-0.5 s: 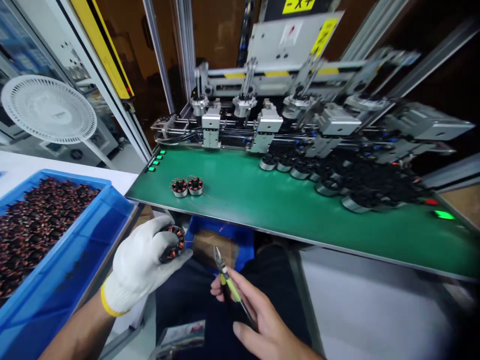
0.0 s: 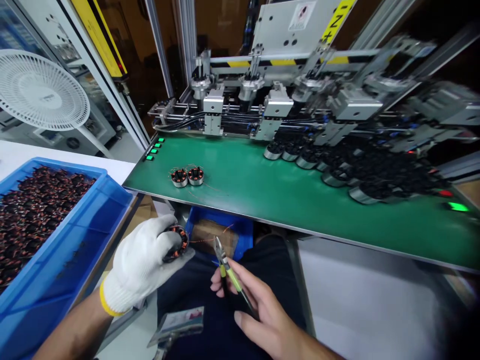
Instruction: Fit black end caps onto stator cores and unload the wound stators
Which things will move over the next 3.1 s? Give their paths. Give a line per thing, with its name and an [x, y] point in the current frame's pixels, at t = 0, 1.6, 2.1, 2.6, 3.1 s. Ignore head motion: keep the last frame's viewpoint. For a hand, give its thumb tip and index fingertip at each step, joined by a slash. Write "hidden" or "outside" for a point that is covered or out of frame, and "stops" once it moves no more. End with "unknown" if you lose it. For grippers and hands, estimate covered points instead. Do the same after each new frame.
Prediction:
green-handled wire cutters: [229, 273] hidden hidden [240, 270] [236, 274]
copper-wound stator: [175, 243] [82, 190] hidden hidden hidden
copper-wound stator: [179, 177] [179, 177] [179, 177] [181, 179] [170, 211]
left hand: [187, 247]/[176, 241] [83, 207]/[91, 204] [75, 199]/[80, 192] [179, 189]/[181, 182] [180, 216]/[170, 213]

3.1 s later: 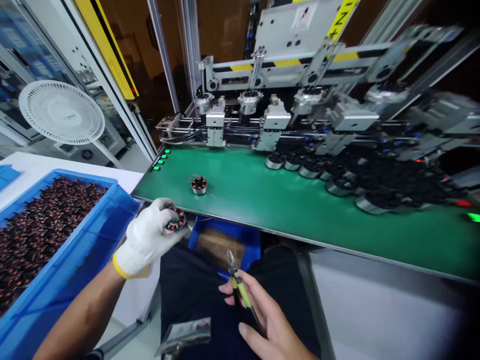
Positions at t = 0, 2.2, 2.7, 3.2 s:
green-handled wire cutters: [239, 284] hidden hidden [252, 282]
copper-wound stator: [175, 219] [84, 213] hidden hidden
left hand: [184, 224]/[175, 220] [87, 229]/[94, 227] [89, 209]/[92, 201] [200, 193]/[199, 188]

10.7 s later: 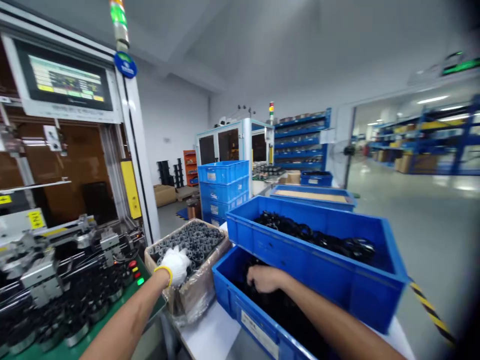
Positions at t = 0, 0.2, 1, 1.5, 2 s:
grey steel stator core: hidden hidden [173, 311] [176, 331] [166, 322]
black plastic end cap: hidden hidden [192, 279] [183, 328] [184, 335]
black plastic end cap: hidden hidden [197, 281] [193, 301] [188, 328]
left hand: [184, 274]/[186, 272] [187, 277]/[188, 272] [162, 321]/[173, 287] [191, 351]/[180, 301] [175, 341]/[164, 306]
right hand: [257, 282]/[249, 286] [246, 276]/[243, 276] [203, 286]/[195, 279] [196, 336]/[183, 329] [192, 343]/[183, 319]

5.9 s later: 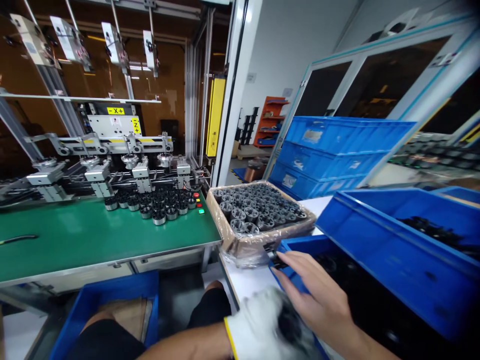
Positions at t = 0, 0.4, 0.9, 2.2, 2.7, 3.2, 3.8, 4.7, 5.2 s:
grey steel stator core: [289, 326] [235, 259] [239, 272] [240, 276] [298, 344] outside outside outside [246, 270]
black plastic end cap: hidden [235, 273] [232, 268] hidden [301, 343] hidden hidden hidden [255, 267]
black plastic end cap: [276, 260] [271, 272] [253, 276] [253, 281] hidden hidden hidden hidden [239, 276]
left hand: [294, 329]/[289, 298] [243, 263]/[238, 239] [263, 302]/[251, 255] [253, 290]/[248, 256] outside/[302, 322] outside/[312, 357] outside/[299, 347] outside/[306, 356] [256, 291]/[245, 258]
right hand: [279, 268]/[274, 257] [273, 279]/[266, 269] [264, 295]/[264, 274] [262, 293]/[253, 272] [280, 270]/[281, 245] [295, 272]/[294, 266] [292, 275]/[296, 269] [290, 266]/[293, 257] [283, 269]/[273, 244]

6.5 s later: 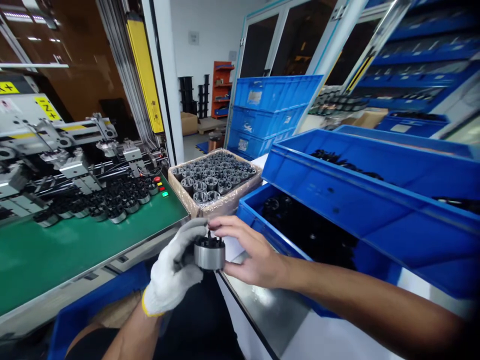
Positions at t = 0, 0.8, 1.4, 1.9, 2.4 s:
grey steel stator core: [209, 255] [200, 251] [67, 224] hidden hidden
black plastic end cap: [209, 243] [199, 241] [65, 219] hidden hidden
black plastic end cap: [209, 268] [200, 262] hidden hidden hidden
left hand: [205, 267]/[203, 231] [208, 266]/[197, 238] [77, 229]/[70, 217] [185, 194]/[180, 191] [209, 200]/[202, 200]
right hand: [217, 260]/[214, 235] [216, 257]/[207, 239] [234, 218]/[227, 205] unknown

